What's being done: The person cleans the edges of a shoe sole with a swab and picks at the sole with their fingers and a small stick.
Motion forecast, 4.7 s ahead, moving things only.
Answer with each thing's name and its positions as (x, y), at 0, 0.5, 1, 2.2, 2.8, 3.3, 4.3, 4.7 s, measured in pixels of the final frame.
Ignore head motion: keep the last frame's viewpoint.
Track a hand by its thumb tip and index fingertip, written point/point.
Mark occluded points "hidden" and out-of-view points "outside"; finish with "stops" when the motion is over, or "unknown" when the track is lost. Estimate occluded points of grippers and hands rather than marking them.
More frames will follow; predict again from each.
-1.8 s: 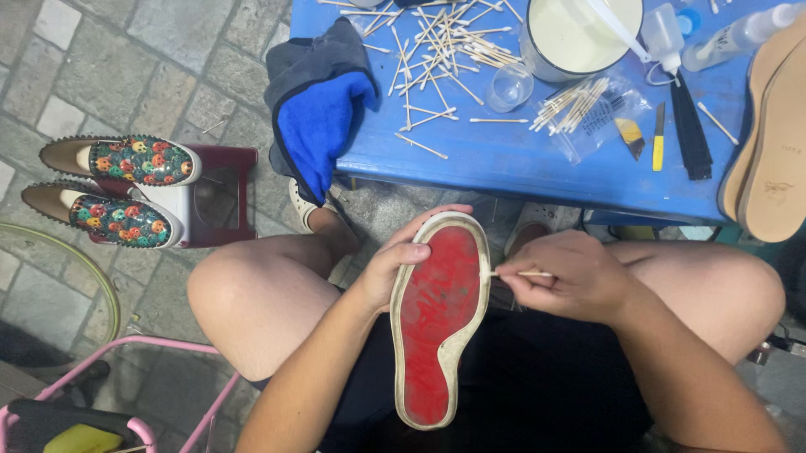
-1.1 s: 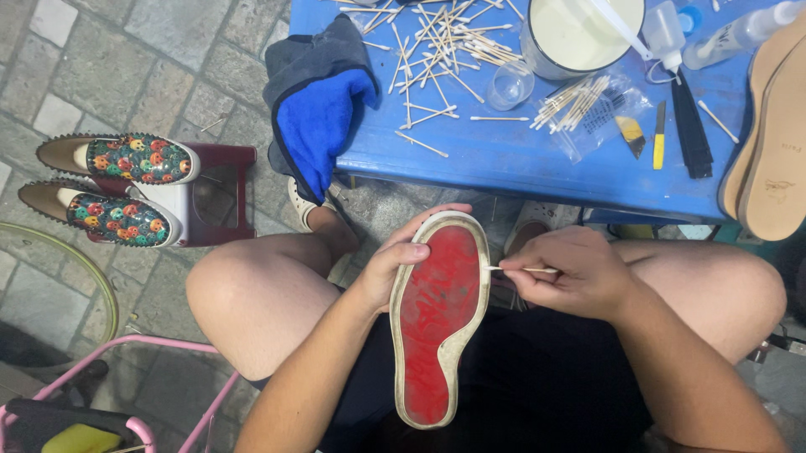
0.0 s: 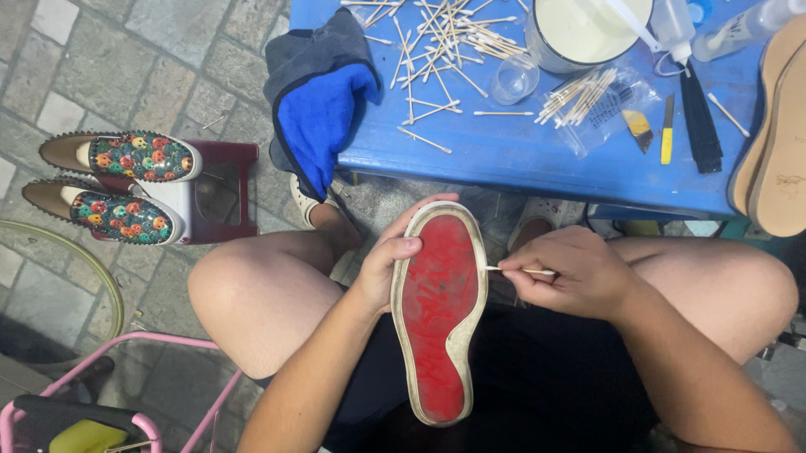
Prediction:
wooden cotton swab: (519, 271) (520, 262) (560, 148) (537, 250) (503, 271) (508, 271) (509, 288) (513, 274)
right hand: (509, 272)/(510, 266) (522, 261)/(509, 261) (551, 153)/(561, 146) (554, 251)/(555, 243) (514, 281)/(526, 273) (504, 280)/(502, 263) (503, 290)/(502, 284) (503, 283)/(504, 275)

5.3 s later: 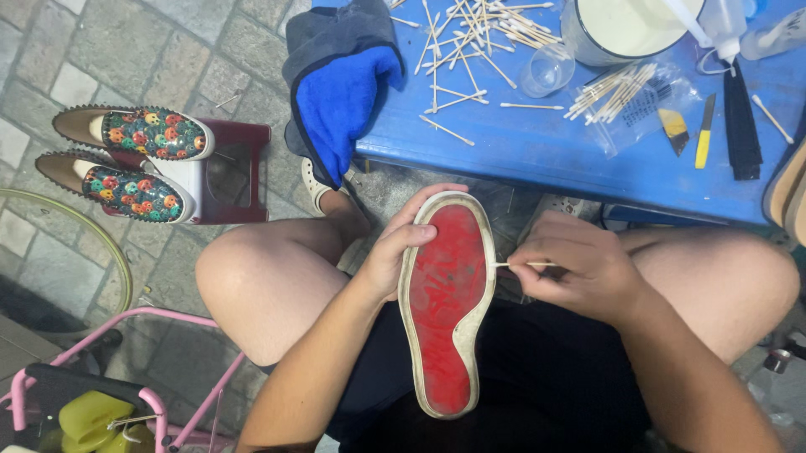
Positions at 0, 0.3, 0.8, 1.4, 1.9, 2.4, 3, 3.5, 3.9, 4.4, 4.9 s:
wooden cotton swab: (524, 264) (524, 259) (520, 275) (522, 266) (522, 263) (525, 277) (522, 288) (522, 283) (521, 289) (520, 295) (540, 254)
right hand: (515, 270)/(516, 264) (515, 269)/(516, 263) (513, 277)/(513, 266) (515, 269)/(516, 261) (517, 263)/(518, 257) (517, 285)/(521, 277) (514, 284)/(517, 280) (517, 286)/(519, 279) (516, 285)/(518, 283) (516, 287)/(522, 284) (537, 256)/(542, 245)

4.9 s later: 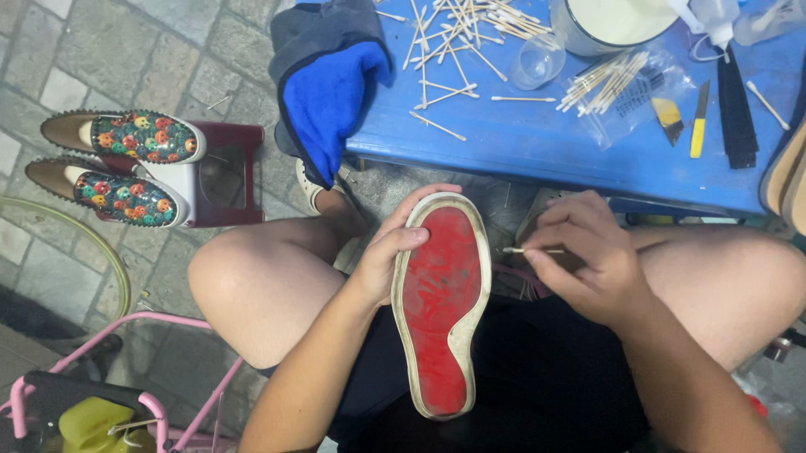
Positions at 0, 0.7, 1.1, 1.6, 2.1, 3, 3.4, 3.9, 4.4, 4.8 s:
red shoe sole with white rim: (438, 302) (422, 306) (417, 311) (442, 292) (445, 299) (439, 301) stops
wooden cotton swab: hidden hidden (561, 89) (607, 74) (562, 42) (532, 185) (521, 239) (508, 263) (503, 283) (506, 290)
left hand: (421, 234)/(456, 188) (400, 233)/(441, 182) (381, 226)/(431, 178) (411, 215)/(447, 172) (420, 222)/(452, 180) (416, 225)/(446, 182) (414, 228)/(439, 184) stops
right hand: (530, 252)/(534, 241) (573, 110)/(565, 94) (571, 103)/(562, 93) (607, 85)/(615, 79) (583, 59)/(568, 43) (540, 58)/(535, 44) (527, 237)/(521, 226) (504, 271)/(499, 262) (497, 287)/(495, 280) (499, 290)/(497, 284)

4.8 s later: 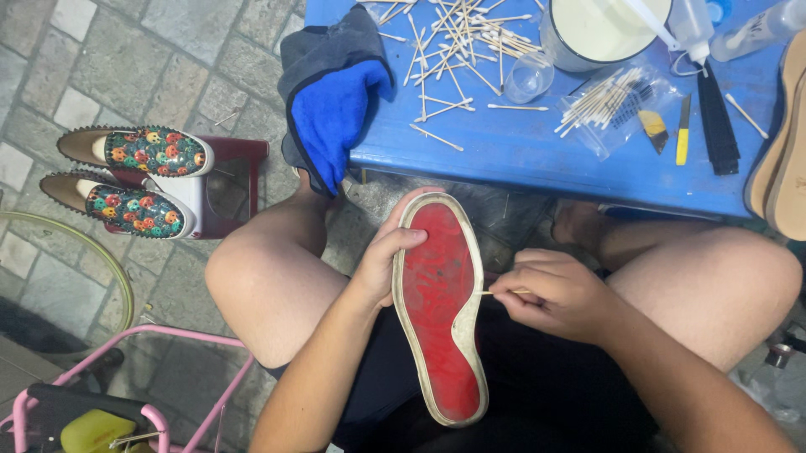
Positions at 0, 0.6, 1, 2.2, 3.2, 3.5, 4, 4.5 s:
wooden cotton swab: (506, 292) (505, 296) (508, 288) (509, 264) (511, 262) (511, 294) (511, 296) (505, 309)
right hand: (499, 293)/(498, 286) (501, 293)/(501, 288) (499, 291)/(500, 285) (503, 273)/(501, 268) (505, 269)/(501, 262) (502, 301)/(501, 293) (498, 301)/(498, 295) (498, 311)/(495, 305)

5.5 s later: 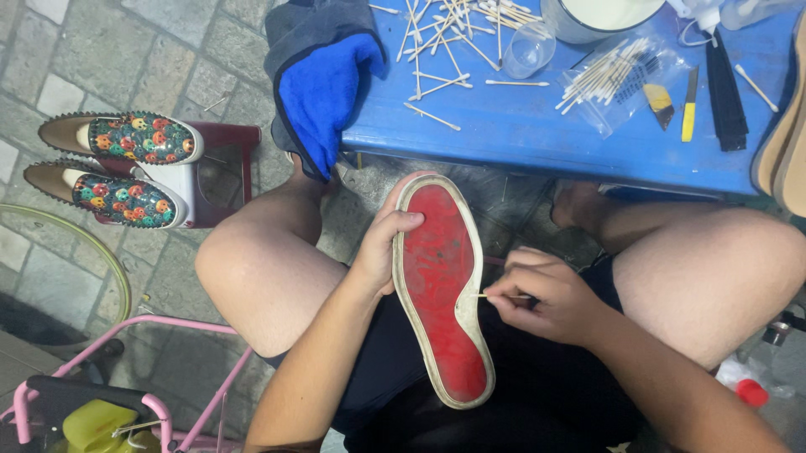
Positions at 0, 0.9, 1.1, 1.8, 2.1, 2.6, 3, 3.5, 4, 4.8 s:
wooden cotton swab: (502, 296) (550, 199) (553, 116) (558, 13) (540, 28) (520, 25) (584, 32) (506, 264) (499, 270) (502, 276)
left hand: (415, 217)/(434, 175) (417, 220)/(437, 175) (416, 221)/(434, 176) (415, 217)/(432, 168) (419, 218)/(434, 169) (419, 218)/(435, 169) (415, 216)/(435, 172) (403, 205)/(419, 171) (403, 208)/(416, 172) (407, 211)/(420, 174)
right hand: (494, 299)/(494, 293) (547, 203)/(549, 193) (556, 119)/(561, 114) (565, 14)/outside (541, 24)/outside (521, 33)/outside (574, 33)/(594, 10) (512, 272)/(515, 250) (492, 277)/(487, 265) (491, 283)/(484, 273)

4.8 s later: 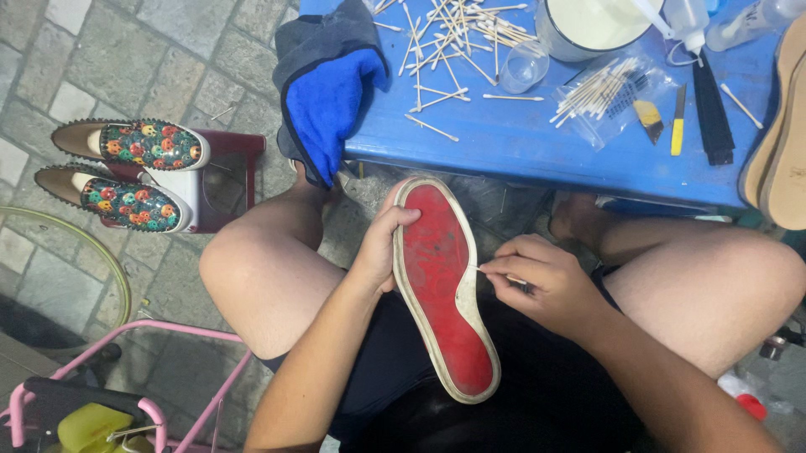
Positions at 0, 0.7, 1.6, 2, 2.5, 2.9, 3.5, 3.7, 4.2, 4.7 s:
wooden cotton swab: (502, 277) (504, 283) (499, 293) (499, 299) (507, 284) (499, 299) (498, 300) (511, 283) (509, 282) (503, 299)
right hand: (492, 284)/(485, 274) (493, 289)/(484, 280) (490, 299)/(481, 293) (489, 300)/(482, 293) (500, 292)/(494, 284) (499, 303)/(492, 296) (497, 304)/(490, 296) (501, 289)/(496, 281) (498, 291)/(492, 281) (497, 300)/(490, 292)

